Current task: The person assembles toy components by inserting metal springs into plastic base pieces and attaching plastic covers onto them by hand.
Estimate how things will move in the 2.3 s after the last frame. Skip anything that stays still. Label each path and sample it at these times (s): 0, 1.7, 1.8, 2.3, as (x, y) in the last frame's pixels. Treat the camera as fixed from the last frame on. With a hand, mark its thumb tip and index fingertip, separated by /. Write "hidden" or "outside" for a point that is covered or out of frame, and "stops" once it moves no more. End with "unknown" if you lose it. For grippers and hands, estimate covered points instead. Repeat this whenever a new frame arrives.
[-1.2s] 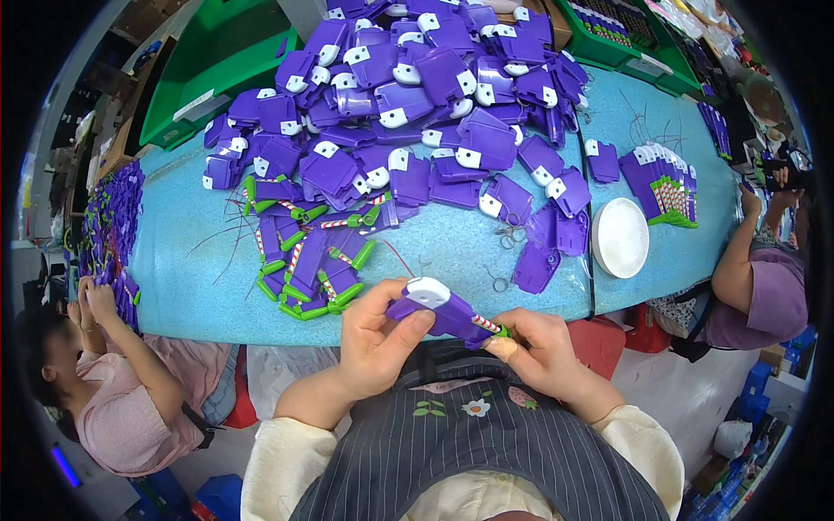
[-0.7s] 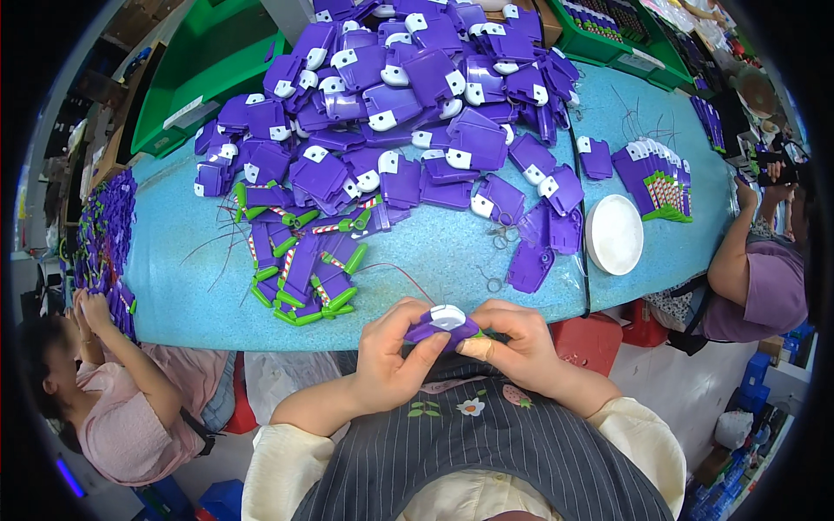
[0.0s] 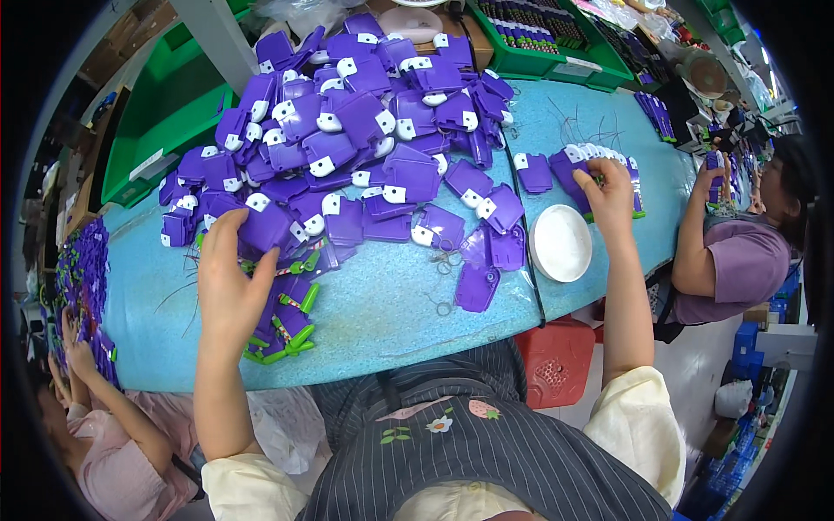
assembled purple toy with white cap and green end: (573, 176) (557, 190) stops
purple cover with white corner: (266, 223) (379, 315) stops
purple base with striped edge and green end: hidden (405, 397) (418, 393) (385, 366)
metal spring: (443, 309) hidden hidden (389, 334)
left hand: (272, 257)/(249, 215) (403, 381)/(421, 363) (424, 377)/(441, 362) (380, 369)/(387, 337)
right hand: (582, 174)/(591, 162) (446, 326)/(426, 307) (413, 289)/(397, 272) (412, 345)/(408, 330)

